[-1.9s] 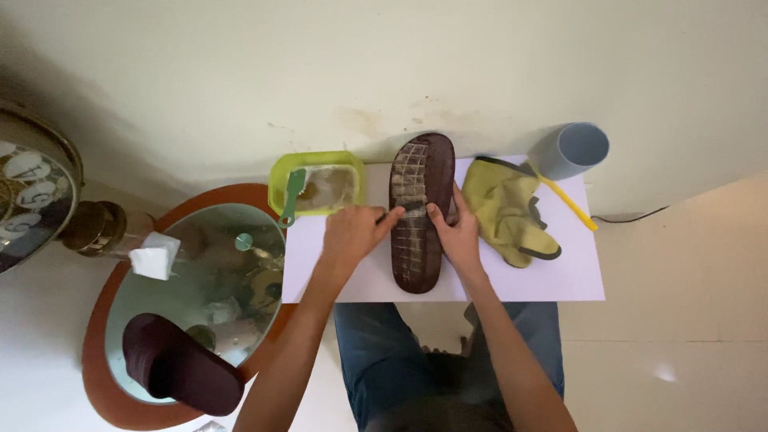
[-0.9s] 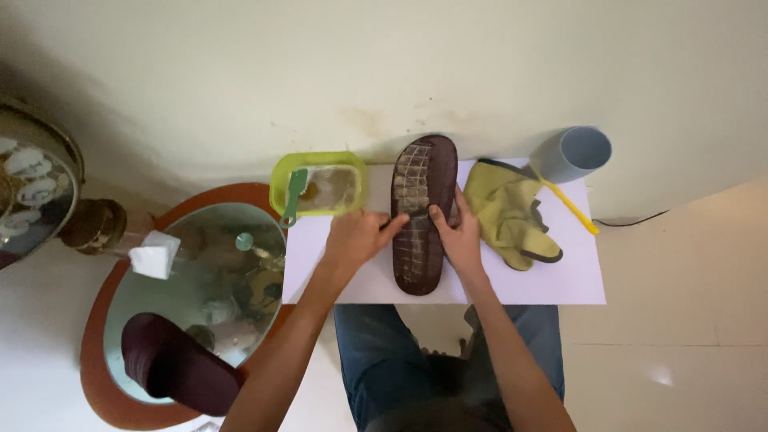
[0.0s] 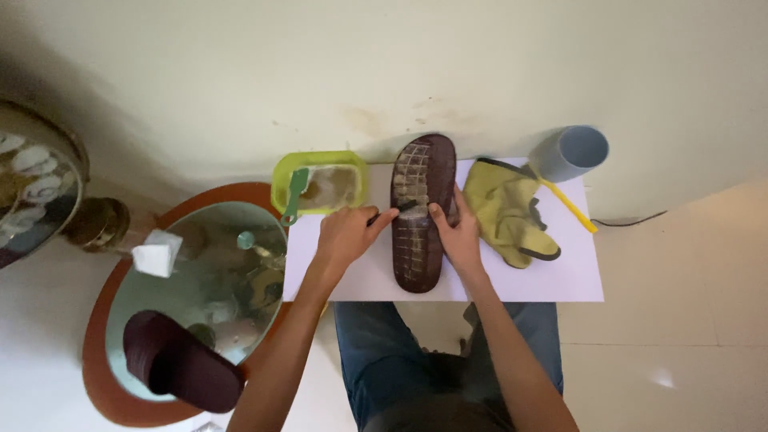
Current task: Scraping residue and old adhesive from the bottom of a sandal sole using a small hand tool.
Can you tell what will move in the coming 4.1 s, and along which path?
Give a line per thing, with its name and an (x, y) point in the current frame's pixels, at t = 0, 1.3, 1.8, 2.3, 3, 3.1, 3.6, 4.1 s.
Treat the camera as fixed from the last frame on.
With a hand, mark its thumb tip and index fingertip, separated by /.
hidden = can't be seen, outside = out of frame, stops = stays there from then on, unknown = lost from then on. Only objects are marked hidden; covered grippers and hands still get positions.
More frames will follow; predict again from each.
small dark-handled scraping knife: (395, 211) (395, 223) (425, 220) (420, 220) (426, 223) (417, 219) (401, 222) (407, 221)
left hand: (395, 213)/(370, 236) (390, 220)/(379, 222) (425, 216)/(412, 219) (417, 216)/(406, 216) (424, 221)/(406, 226) (414, 220)/(398, 224) (378, 221)/(363, 229) (405, 220)/(387, 227)
right hand: (427, 202)/(449, 180) (419, 238)/(442, 249) stops

